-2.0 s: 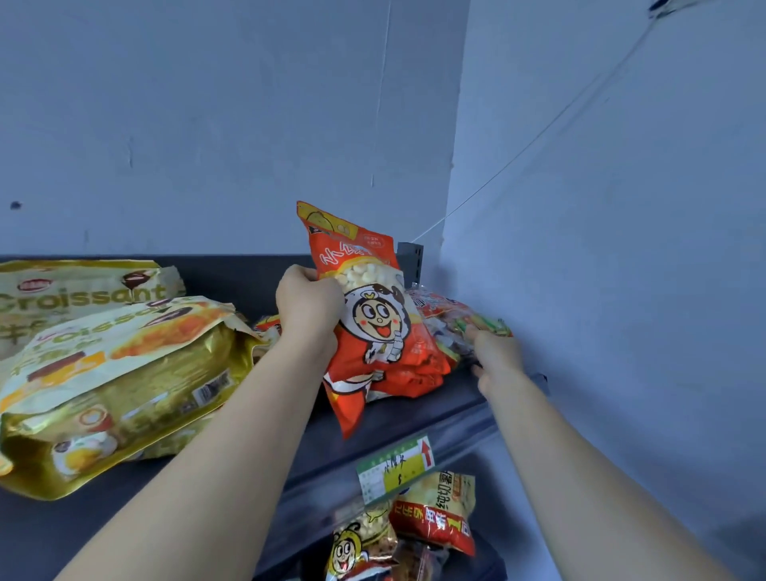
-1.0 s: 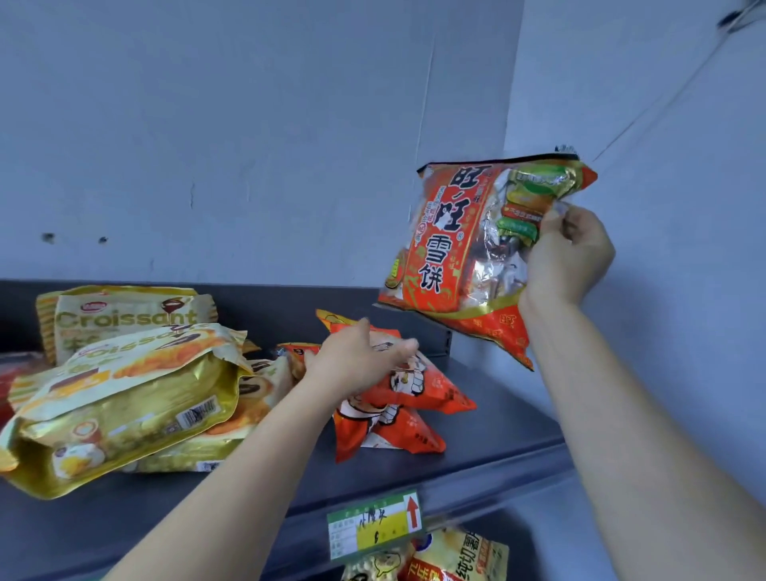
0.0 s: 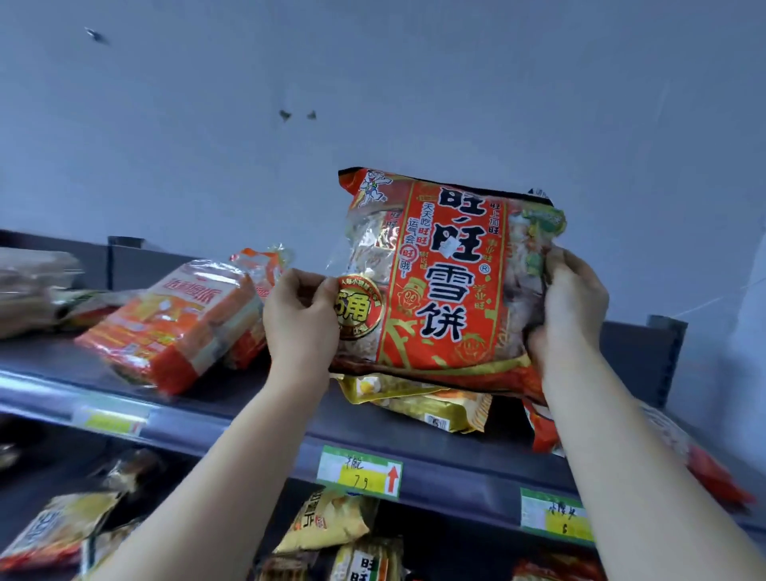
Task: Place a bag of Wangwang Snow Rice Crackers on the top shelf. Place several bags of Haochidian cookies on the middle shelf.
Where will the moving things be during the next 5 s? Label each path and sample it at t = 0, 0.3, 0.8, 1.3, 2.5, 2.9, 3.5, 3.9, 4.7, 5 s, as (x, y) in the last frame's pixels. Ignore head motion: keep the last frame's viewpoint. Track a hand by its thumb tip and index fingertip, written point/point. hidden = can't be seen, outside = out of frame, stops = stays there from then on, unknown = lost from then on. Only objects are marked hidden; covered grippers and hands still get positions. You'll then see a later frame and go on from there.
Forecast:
large red Wangwang snow rice cracker bag: (440, 281) (259, 281) outside outside outside outside outside outside outside outside
left hand: (328, 276)/(330, 287) (131, 281)/(130, 292) outside outside outside outside outside outside outside outside
right hand: (545, 248)/(535, 245) (349, 234)/(359, 247) outside/(23, 230) outside outside outside outside outside outside outside

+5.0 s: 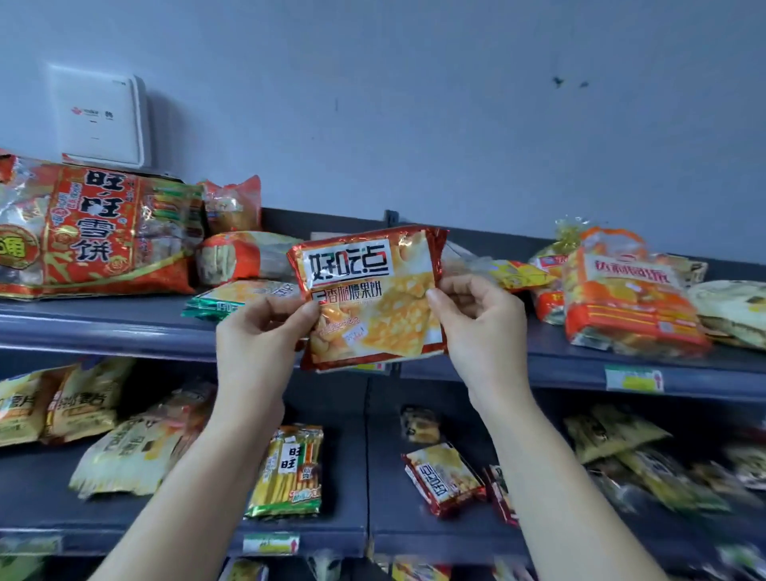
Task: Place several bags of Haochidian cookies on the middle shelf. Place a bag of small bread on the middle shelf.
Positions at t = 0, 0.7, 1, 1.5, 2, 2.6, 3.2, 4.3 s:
red Haochidian cookie pack: (371, 298) (646, 492) (616, 472) (571, 433) (546, 437) (511, 436) stops
dark green-edged Haochidian cookie pack: hidden (577, 511) (543, 476) (524, 459) (500, 446) hidden hidden hidden
small bread in clear wrapper: hidden hidden hidden hidden (633, 471) (633, 471) (617, 493) (738, 477)
left hand: (314, 302)/(314, 311) (578, 477)/(555, 471) (553, 494)/(525, 464) (522, 476)/(502, 451) (503, 464)/(495, 442) (509, 465)/(493, 439) (558, 468)/(543, 448) (706, 490)/(702, 483)
right hand: (430, 288)/(431, 288) (698, 484)/(697, 484) (655, 468)/(651, 466) (599, 430)/(597, 424) (568, 426)/(570, 426) (566, 448)/(558, 437) (605, 489)/(616, 491) (765, 483)/(760, 476)

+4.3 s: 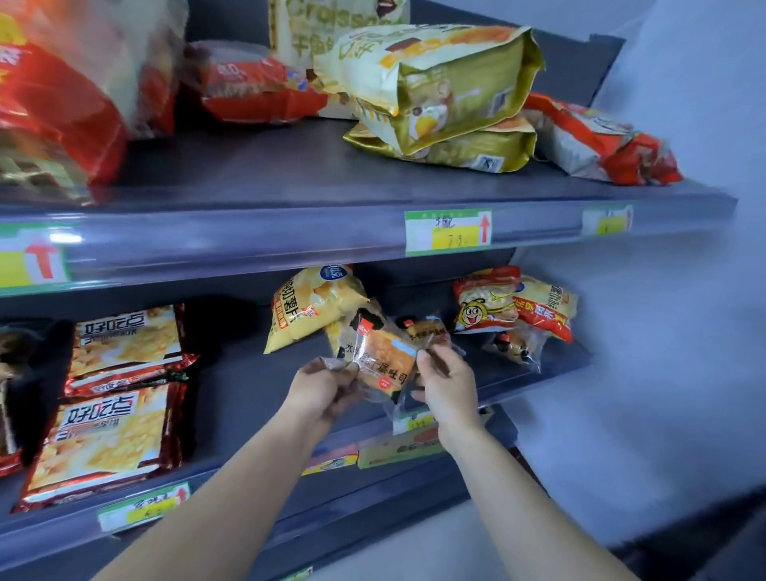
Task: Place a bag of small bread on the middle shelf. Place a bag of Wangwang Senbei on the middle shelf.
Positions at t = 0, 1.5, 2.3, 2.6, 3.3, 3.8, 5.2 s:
small bread in clear wrapper: (383, 356) (435, 354) (440, 355) (440, 355) hidden hidden hidden
Wangwang Senbei pack with green edge: (341, 339) (387, 347) (343, 389) (162, 452) outside outside outside
left hand: (354, 375)/(344, 370) (362, 359)/(366, 370) (316, 432)/(301, 422) (146, 500)/(119, 483) outside outside outside
right hand: (420, 353)/(420, 344) (460, 341)/(459, 332) (361, 364)/(352, 367) (230, 433)/(219, 413) outside outside outside

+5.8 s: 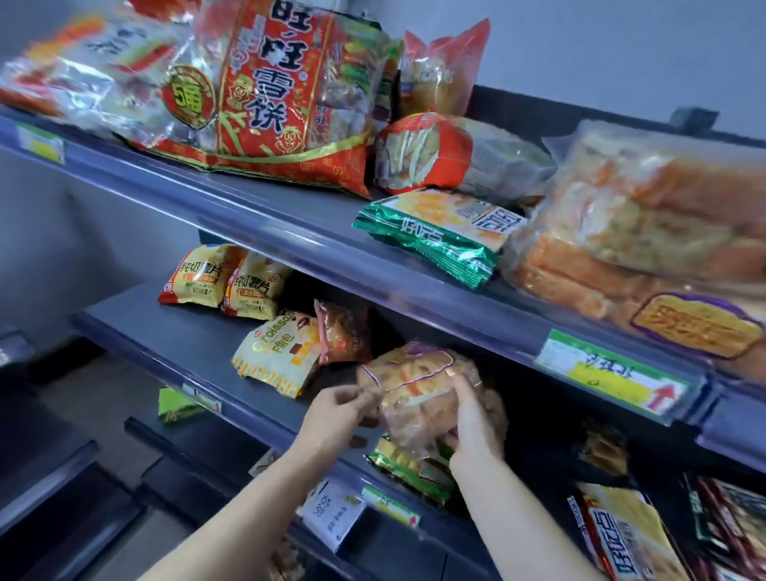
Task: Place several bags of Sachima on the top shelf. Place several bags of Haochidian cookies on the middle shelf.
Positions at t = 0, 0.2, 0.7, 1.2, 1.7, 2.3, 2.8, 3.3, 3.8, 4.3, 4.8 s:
clear Sachima bag with purple label: (425, 393) (449, 423) (565, 572) outside outside outside outside stops
green Haochidian cookie pack: (440, 230) (440, 230) (440, 230) (440, 230) (440, 230) (440, 230) (458, 229) (429, 135) (505, 409) outside outside
left hand: (382, 386)/(378, 408) (363, 398)/(350, 406) (429, 524)/(416, 527) (504, 398)/(483, 420) outside (531, 114)/(506, 122) (406, 199)/(395, 208) (333, 177)/(336, 184) (400, 358)/(409, 362) (626, 567)/outside outside
right hand: (445, 372)/(457, 380) (520, 431)/(514, 429) outside unknown

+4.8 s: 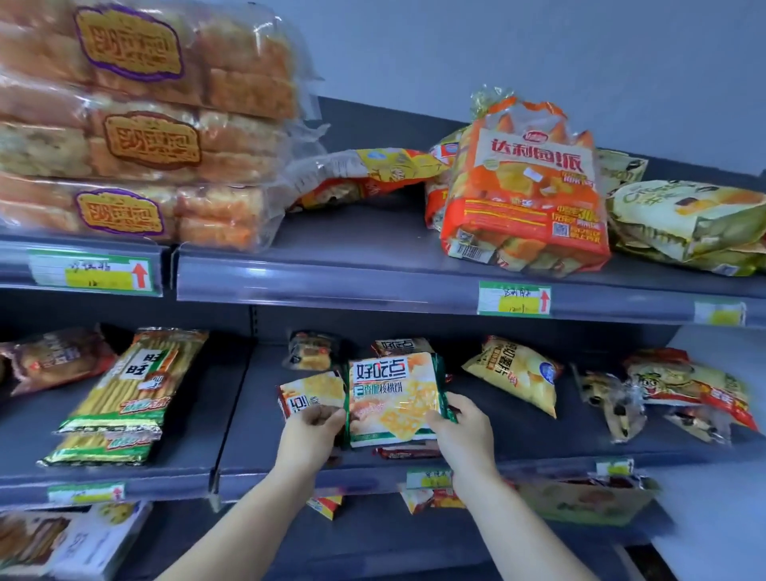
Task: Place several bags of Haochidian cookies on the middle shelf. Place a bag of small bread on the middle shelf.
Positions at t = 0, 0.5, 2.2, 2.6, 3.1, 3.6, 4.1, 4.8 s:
green Haochidian cookie pack: (395, 399) (411, 404) (419, 403) stops
red Haochidian cookie pack: (311, 397) (321, 410) (385, 351) (390, 350) (396, 348) (403, 346) stops
small bread in clear wrapper: (311, 351) (311, 351) (321, 352) (325, 355) (331, 358) (337, 362) (484, 362) (652, 404)
left hand: (340, 410)/(344, 421) (304, 406)/(287, 396) (312, 360)/(308, 351) unknown
right hand: (429, 413)/(429, 397) (447, 411)/(453, 398) (410, 347)/(415, 357) unknown

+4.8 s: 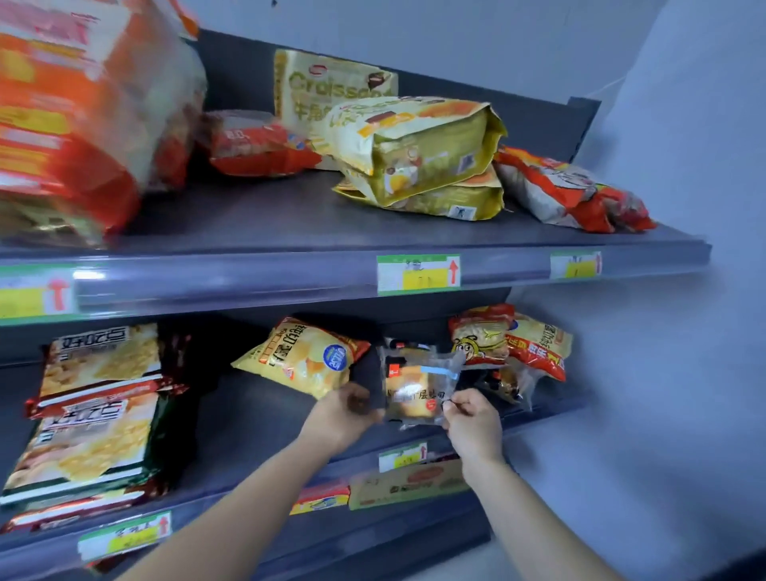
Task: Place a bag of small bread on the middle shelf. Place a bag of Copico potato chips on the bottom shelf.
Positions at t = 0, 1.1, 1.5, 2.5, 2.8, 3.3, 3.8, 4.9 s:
yellow Copico potato chip bag: (302, 357) (311, 370) (315, 357) (38, 570) outside hidden hidden hidden
left hand: (384, 407)/(368, 395) (332, 367)/(281, 379) (310, 363)/(298, 374) outside unknown
right hand: (448, 404)/(445, 401) (442, 388)/(450, 379) (428, 375)/(430, 367) (104, 569)/(89, 452) outside unknown

